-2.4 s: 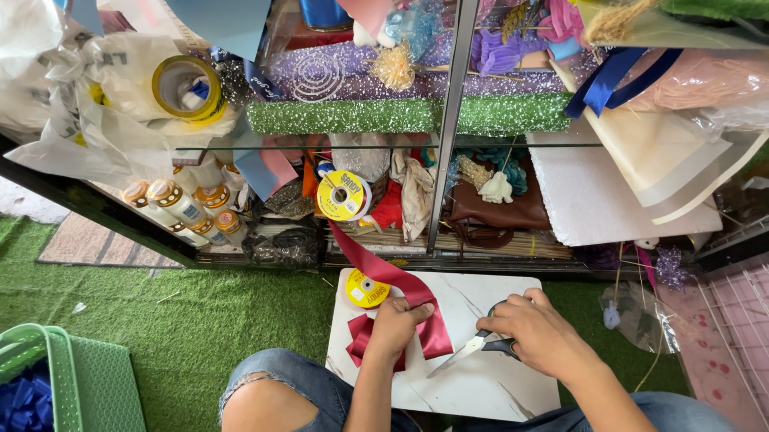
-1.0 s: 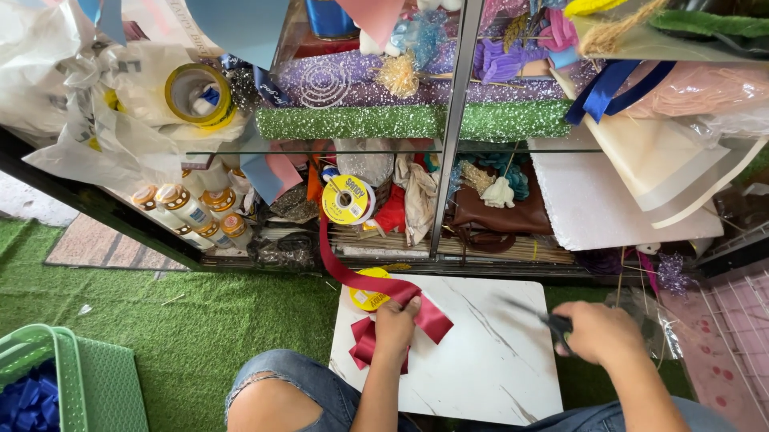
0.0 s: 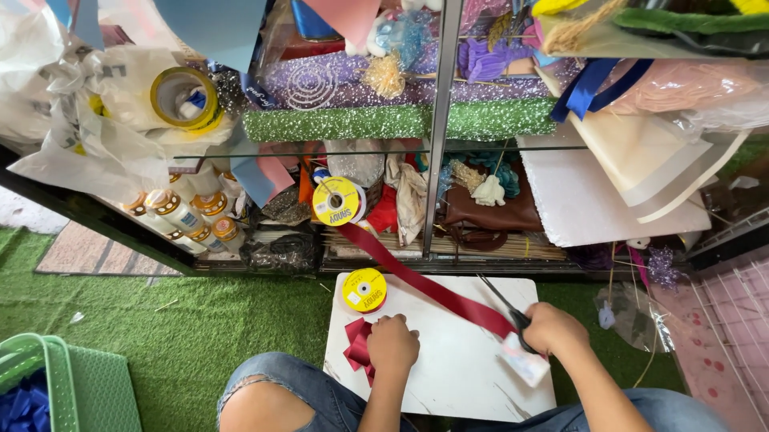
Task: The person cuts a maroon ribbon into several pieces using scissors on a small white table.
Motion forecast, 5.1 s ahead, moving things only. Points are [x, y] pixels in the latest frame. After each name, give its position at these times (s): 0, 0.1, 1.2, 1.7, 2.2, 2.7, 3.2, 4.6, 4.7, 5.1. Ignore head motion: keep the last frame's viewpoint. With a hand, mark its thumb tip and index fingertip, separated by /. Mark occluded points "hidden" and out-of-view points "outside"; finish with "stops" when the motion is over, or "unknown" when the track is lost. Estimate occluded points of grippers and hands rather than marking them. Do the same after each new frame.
black-handled scissors: [512, 312] [500, 302] [495, 297] [486, 298] [490, 298] [489, 297] [481, 300] [493, 294] [518, 298] [523, 338]
long maroon satin ribbon: [427, 286] [416, 278] [392, 272] [402, 278] [408, 282] [408, 287] [407, 287] [398, 286] stops
small printed card: [524, 360] [492, 340] [448, 323] [454, 325] [462, 329] hidden hidden hidden hidden hidden
left hand: [412, 330]/[403, 326] [424, 312]/[419, 319] [444, 313]/[448, 309] [451, 322]/[458, 322] [435, 302]/[456, 316] [453, 314]/[455, 315] [452, 314]/[450, 317] [446, 313]/[428, 325] [443, 313]/[421, 323] [443, 313]/[412, 322]
right hand: [530, 339]/[522, 328] [497, 332]/[495, 309] [476, 311]/[482, 301] [465, 324]/[468, 304] [469, 323]/[476, 308] [467, 319]/[477, 304] [464, 322]/[470, 305] [497, 319]/[492, 291] [553, 322]/[524, 280] [576, 336]/[523, 322]

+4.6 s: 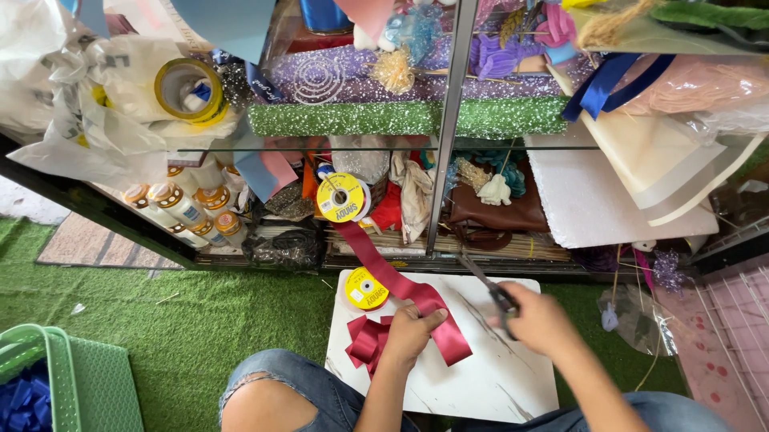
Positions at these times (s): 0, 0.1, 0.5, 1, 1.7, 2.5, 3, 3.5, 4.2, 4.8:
black-handled scissors: [495, 293] [520, 297] [524, 337] [495, 346] [489, 334] [483, 336] [484, 332] [478, 333] [477, 333] [480, 344]
long maroon satin ribbon: [399, 283] [396, 283] [397, 281] [390, 287] [380, 278] [378, 275] [378, 276] [378, 277] [378, 278] [376, 283]
left hand: [447, 311]/[429, 322] [445, 311]/[422, 320] [444, 311]/[413, 319] [448, 310]/[443, 319] [442, 291]/[416, 298] [442, 289]/[413, 295] [435, 291]/[433, 292] [437, 289]/[435, 291] [437, 289]/[435, 293] [435, 285]/[428, 295]
right hand: [498, 317]/[494, 289] [555, 322]/[527, 279] [578, 335]/[525, 321] [542, 335]/[492, 331] [529, 339]/[491, 322] [513, 347]/[485, 322] [507, 347]/[494, 323] [494, 359]/[484, 322] [492, 358]/[483, 323] [505, 361]/[490, 333]

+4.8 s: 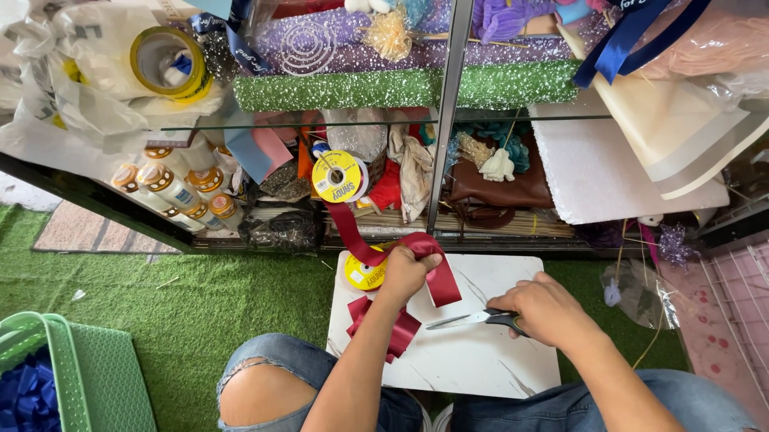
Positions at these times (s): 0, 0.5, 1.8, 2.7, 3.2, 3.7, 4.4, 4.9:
black-handled scissors: [485, 317] [498, 279] [506, 270] [498, 272] [508, 269] [491, 282] [488, 290] [486, 286]
long maroon satin ribbon: [379, 258] [391, 264] [390, 272] [389, 268] [415, 244] [406, 271] [405, 272] [401, 275]
small printed card: hidden [470, 297] [473, 291] [467, 290] [475, 295] [470, 317] [481, 331] [476, 327]
left hand: [439, 259]/[432, 269] [458, 277]/[457, 274] [477, 297]/[473, 283] [466, 287]/[454, 285] [466, 286]/[474, 287] [448, 305]/[441, 314] [468, 310]/[461, 303] [464, 308]/[451, 313]
right hand: [510, 333]/[495, 305] [479, 295]/[487, 278] [484, 287]/[491, 275] [481, 301]/[483, 272] [484, 296]/[493, 279] [478, 313]/[481, 295] [482, 325]/[482, 306] [479, 321]/[481, 302]

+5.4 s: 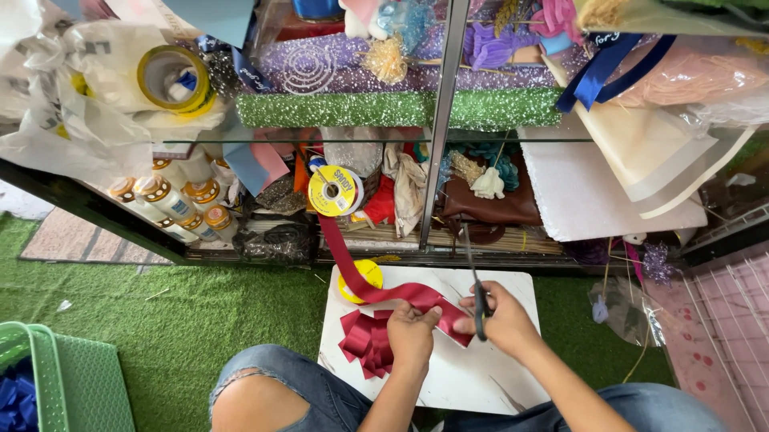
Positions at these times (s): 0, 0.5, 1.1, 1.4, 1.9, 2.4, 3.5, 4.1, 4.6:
black-handled scissors: [478, 295] [462, 305] [484, 294] [484, 290] [482, 292] [530, 298] [488, 348] [490, 343] [487, 349]
long maroon satin ribbon: [387, 293] [383, 289] [402, 277] [392, 287] [386, 288] [389, 281] stops
small printed card: [454, 323] [446, 307] [451, 314] [454, 318] hidden hidden hidden hidden hidden
left hand: [440, 308]/[419, 318] [435, 300]/[425, 298] [446, 305]/[421, 308] [462, 312]/[465, 306] [446, 301]/[450, 302] [440, 309]/[438, 311] [443, 309]/[441, 317] [440, 303]/[436, 313] [437, 300]/[412, 313]
right hand: [451, 324]/[471, 289] [455, 334]/[464, 292] [465, 318]/[472, 296] [463, 315]/[472, 295] [461, 319]/[469, 299] [542, 317]/[531, 291] [531, 341]/[487, 334] [514, 349]/[495, 341] [513, 354]/[500, 351]

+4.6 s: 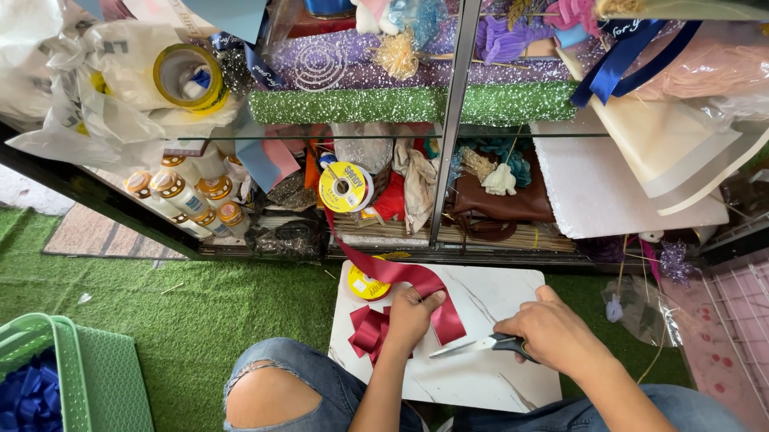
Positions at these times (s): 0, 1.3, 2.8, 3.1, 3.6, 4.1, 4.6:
black-handled scissors: [493, 343] [514, 301] [497, 290] [504, 282] [498, 290] [495, 289] [475, 299]
long maroon satin ribbon: [394, 271] [422, 271] [409, 268] [406, 269] [409, 277] [404, 276] [395, 277]
small printed card: hidden [505, 335] [468, 320] [474, 315] [480, 325] [468, 315] hidden
left hand: [443, 294]/[417, 306] [439, 309]/[426, 317] [466, 315]/[456, 311] [463, 319]/[473, 312] [468, 306]/[449, 317] [457, 297]/[456, 295] [450, 290]/[441, 300]
right hand: [519, 348]/[505, 345] [514, 331]/[510, 313] [478, 315]/[482, 296] [483, 313]/[492, 293] [481, 319]/[487, 301] [467, 321]/[486, 289] [461, 326]/[483, 295]

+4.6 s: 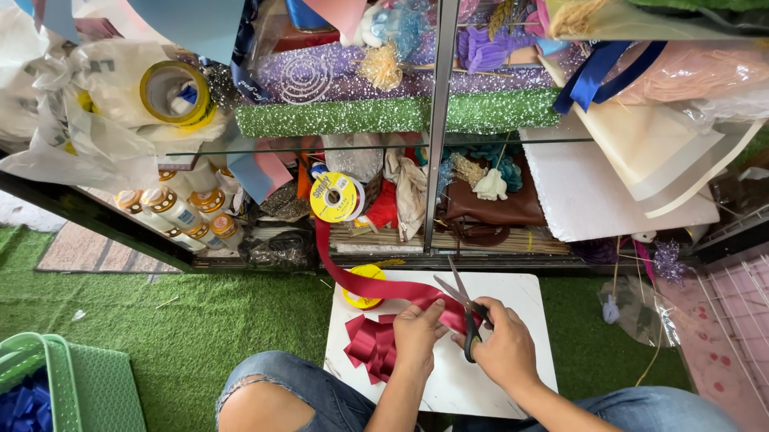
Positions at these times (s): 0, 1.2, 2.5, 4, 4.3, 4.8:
black-handled scissors: [467, 308] [483, 299] [538, 327] [492, 346] [492, 351] [498, 301]
left hand: [442, 300]/[433, 311] [453, 309]/[431, 309] [446, 313]/[411, 311] [444, 308]/[415, 317] [443, 304]/[437, 313] [442, 313]/[430, 326]
right hand: [454, 336]/[476, 304] [465, 321]/[474, 298] [586, 337]/[544, 313] [516, 352]/[497, 341] [515, 358]/[514, 356] [476, 323]/[484, 298]

